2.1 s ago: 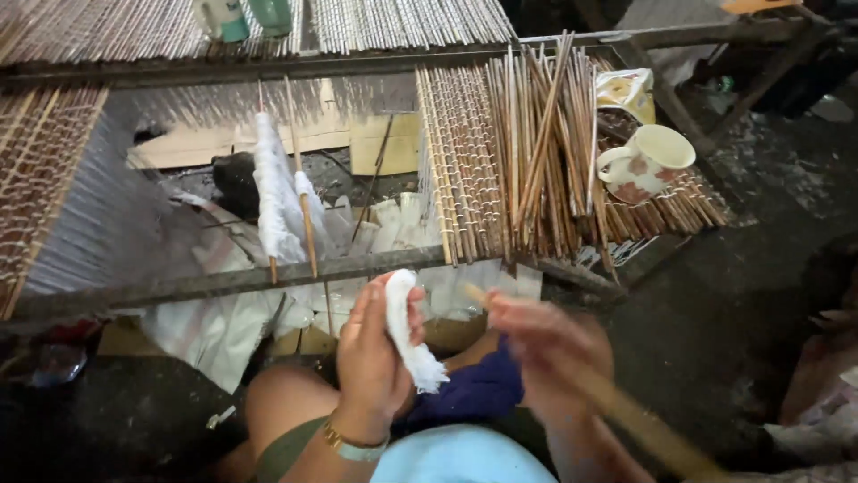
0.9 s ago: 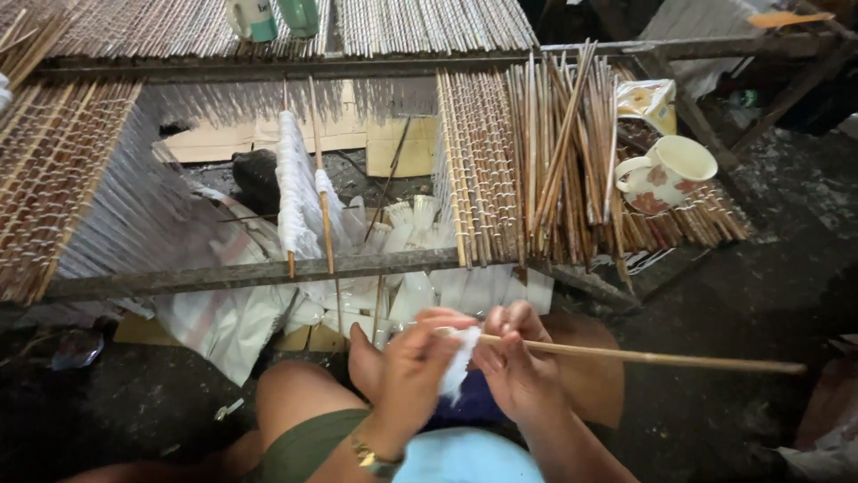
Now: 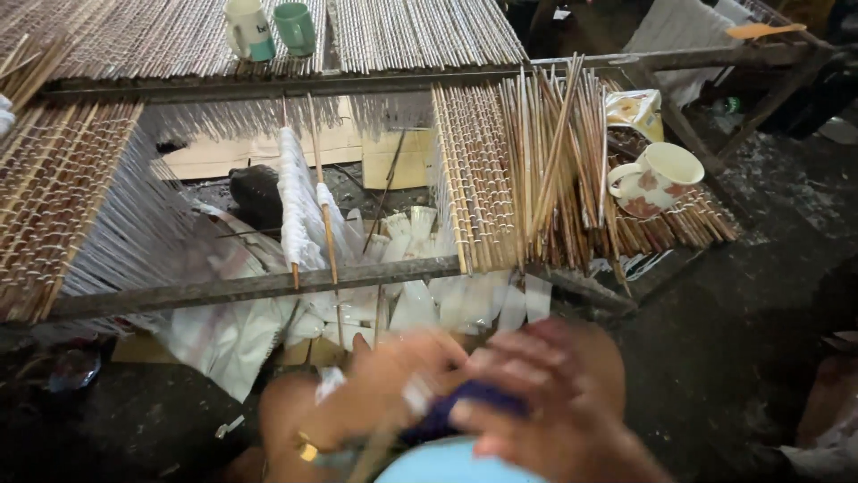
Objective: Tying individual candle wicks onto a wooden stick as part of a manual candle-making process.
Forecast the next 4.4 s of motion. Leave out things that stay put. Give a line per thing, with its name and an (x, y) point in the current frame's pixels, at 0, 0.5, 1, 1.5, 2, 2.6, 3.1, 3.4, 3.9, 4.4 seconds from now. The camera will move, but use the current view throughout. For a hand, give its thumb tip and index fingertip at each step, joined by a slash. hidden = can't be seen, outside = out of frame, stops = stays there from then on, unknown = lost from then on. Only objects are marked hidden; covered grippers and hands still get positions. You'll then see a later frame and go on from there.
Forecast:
long light wooden stick: (378, 445) (588, 356) (447, 320) (417, 307) (447, 303) (476, 321) (436, 313) (429, 311) (408, 296) (433, 303)
bundle of white candle wicks: (416, 394) (502, 351) (505, 349) (498, 365) (465, 335) (508, 370) (505, 356) (503, 347) (499, 351) (500, 357)
left hand: (429, 345)/(445, 361) (431, 335)/(449, 336) (482, 339)/(489, 320) (463, 327)/(481, 321) (351, 284)/(351, 268) (415, 314)/(425, 299) (485, 344)/(496, 340) (494, 349)/(499, 345) (510, 361)/(488, 342) (461, 328)/(471, 329)
right hand: (462, 458)/(452, 414) (535, 363)/(520, 334) (541, 334)/(525, 328) (547, 348)/(531, 346) (633, 352)/(627, 343) (552, 336)/(535, 320) (542, 335)/(520, 325) (520, 344)/(521, 328) (533, 334)/(515, 330) (523, 339)/(521, 333)

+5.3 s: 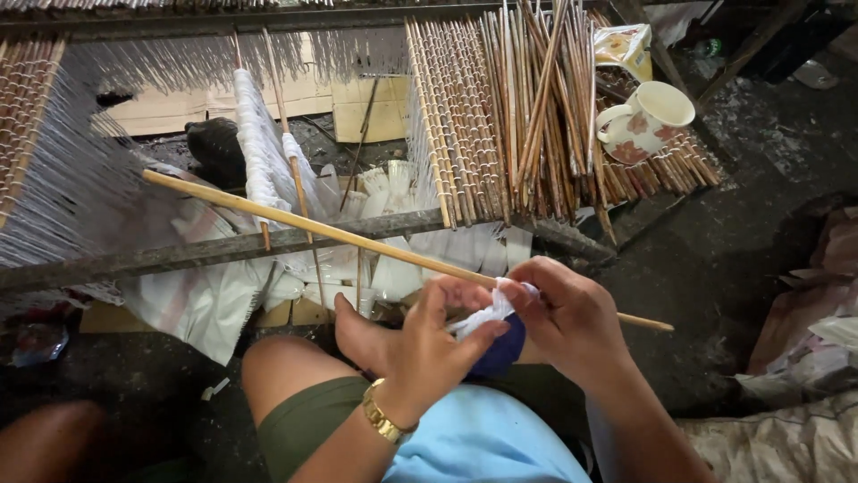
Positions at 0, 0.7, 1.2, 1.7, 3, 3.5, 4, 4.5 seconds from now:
long light wooden stick: (409, 256) (432, 260) (426, 267) (418, 270) (389, 274) (389, 284) (396, 294) (394, 304)
bundle of white candle wicks: (488, 311) (499, 317) (482, 317) (475, 318) (475, 307) (463, 311) (461, 315) (460, 324)
left hand: (499, 319)/(470, 293) (445, 293)/(443, 284) (439, 288)/(454, 289) (372, 277)/(397, 290) (461, 313)/(463, 305) (440, 301)/(449, 283) (439, 309)/(439, 298) (442, 303)/(441, 306)
right hand: (510, 286)/(515, 293) (512, 289)/(525, 295) (497, 289)/(518, 295) (489, 289)/(512, 299) (481, 294)/(495, 291) (476, 301)/(494, 296) (462, 313)/(483, 314) (456, 321)/(475, 316)

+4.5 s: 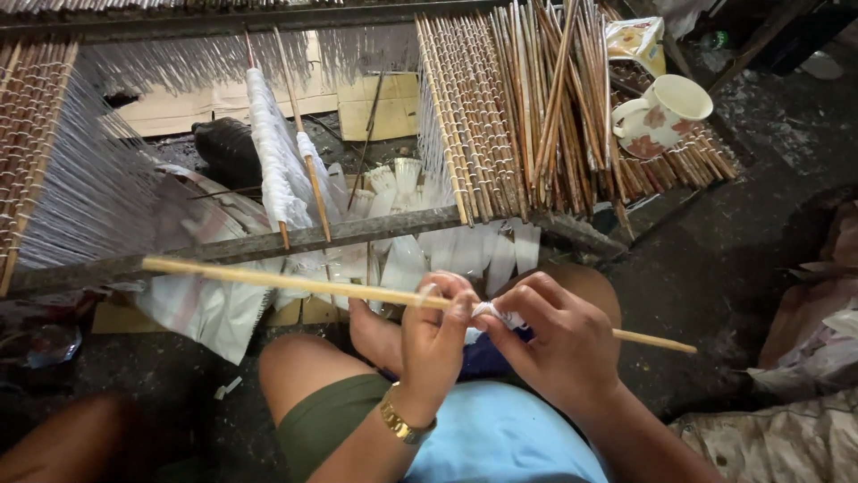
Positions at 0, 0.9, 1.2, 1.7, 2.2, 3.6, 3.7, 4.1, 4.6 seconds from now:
long light wooden stick: (421, 299) (431, 260) (462, 275) (517, 227) (484, 269) (459, 268) (441, 266) (517, 266) (554, 230)
bundle of white candle wicks: (488, 318) (518, 316) (506, 329) (547, 298) (516, 320) (513, 312) (509, 314) (503, 302) (553, 296)
left hand: (470, 297)/(468, 300) (493, 324)/(495, 318) (423, 287)/(446, 290) (404, 327)/(410, 322) (470, 286)/(480, 286) (420, 289)/(448, 302) (439, 287)/(454, 308) (299, 259)/(312, 247) (324, 269)/(352, 300)
right hand: (485, 314)/(503, 310) (523, 294)/(524, 298) (518, 295)/(531, 300) (586, 261)/(595, 244) (556, 291)/(548, 284) (533, 290)/(532, 285) (526, 290)/(523, 284) (553, 278)/(549, 274) (613, 249)/(607, 238)

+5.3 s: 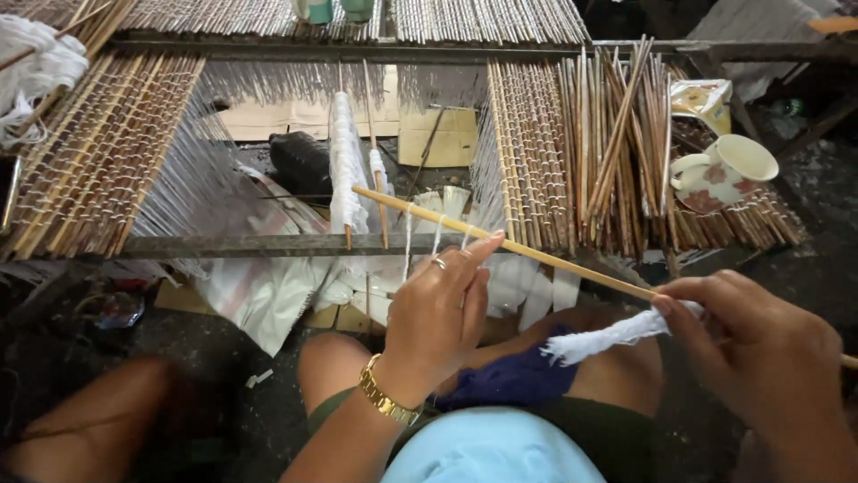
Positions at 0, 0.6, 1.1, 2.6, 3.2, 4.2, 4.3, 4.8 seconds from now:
long light wooden stick: (610, 282) (475, 278) (434, 261) (407, 241) (414, 261) (396, 256) stops
bundle of white candle wicks: (617, 333) (556, 343) (559, 341) (576, 335) (564, 346) (551, 341) (559, 338) (553, 342)
left hand: (479, 271)/(497, 233) (484, 278)/(504, 280) (548, 324)/(562, 324) (559, 336)/(534, 319) (545, 323)/(555, 309) (521, 313)/(540, 320) (544, 330)/(548, 325) (518, 314)/(522, 314)
right hand: (666, 303)/(665, 297) (610, 320)/(599, 311) (584, 324)/(589, 318) (583, 323)/(586, 317) (586, 319)/(578, 318) (592, 320)/(592, 319) (591, 319)/(599, 323) (584, 325)/(584, 320)

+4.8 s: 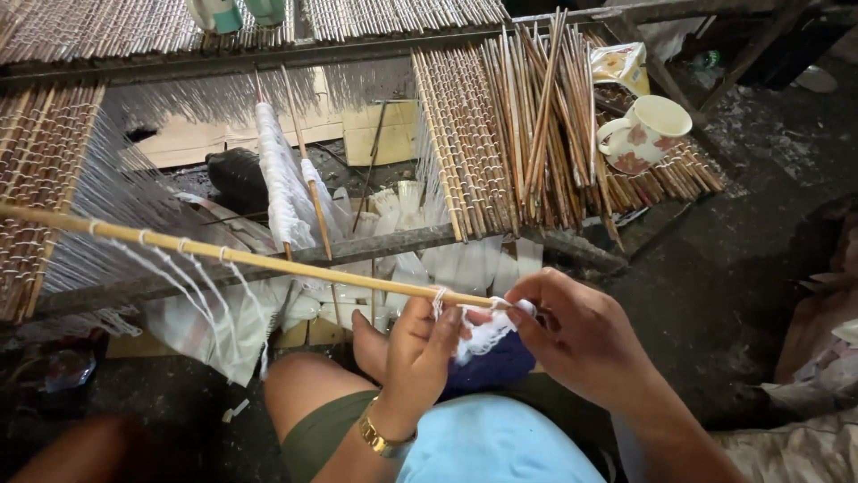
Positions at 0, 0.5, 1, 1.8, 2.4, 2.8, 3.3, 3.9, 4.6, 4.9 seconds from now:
long light wooden stick: (322, 271) (317, 267) (319, 271) (366, 266) (334, 272) (369, 262) (320, 269) (365, 254) (374, 270) (345, 266)
bundle of white candle wicks: (488, 333) (501, 323) (484, 331) (485, 346) (485, 328) (518, 318) (504, 318) (506, 324) (510, 332) (511, 329)
left hand: (453, 310)/(460, 308) (498, 330)/(490, 319) (453, 307)/(465, 301) (432, 301)/(438, 291) (452, 307)/(467, 304) (397, 293)/(408, 291) (500, 316)/(504, 314) (433, 308)/(439, 293) (422, 313)/(406, 311) (408, 297)/(427, 308)
right hand: (514, 311)/(515, 305) (515, 305)/(508, 300) (511, 307)/(507, 305) (512, 304)/(531, 303) (511, 303)/(525, 302) (535, 292)/(529, 284) (511, 304)/(518, 296) (533, 293)/(519, 277) (545, 295)/(528, 283) (533, 301)/(511, 287)

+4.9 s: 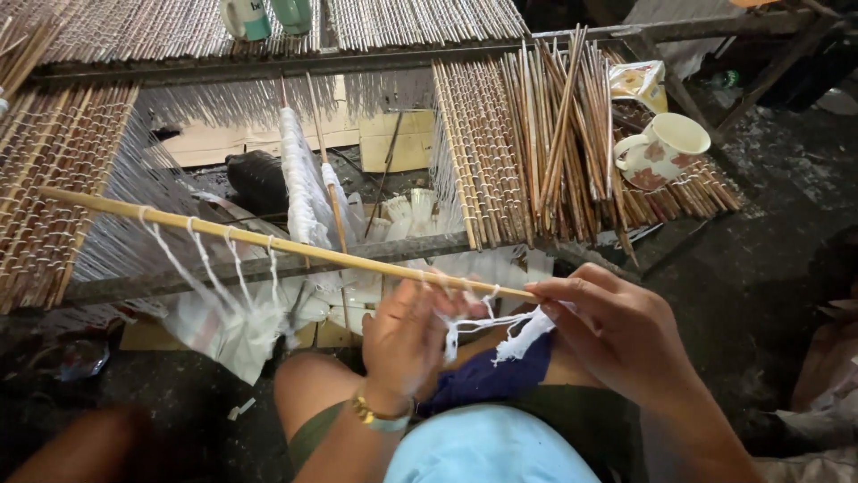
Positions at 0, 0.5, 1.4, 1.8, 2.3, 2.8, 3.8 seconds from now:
long light wooden stick: (369, 264) (422, 266) (472, 252) (363, 270) (334, 265) (315, 270) (323, 267)
bundle of white candle wicks: (528, 333) (508, 338) (557, 317) (533, 332) (511, 346) (526, 321) (526, 323)
left hand: (428, 297)/(446, 308) (323, 287)/(330, 272) (473, 285)/(502, 269) (423, 291)/(463, 271) (442, 301)/(461, 292) (517, 315)/(520, 304) (518, 311)/(518, 301)
right hand: (551, 305)/(530, 291) (555, 303)/(540, 288) (603, 289)/(591, 269) (572, 311)/(557, 292) (550, 302)/(554, 296) (546, 304)/(532, 298) (539, 308)/(526, 298)

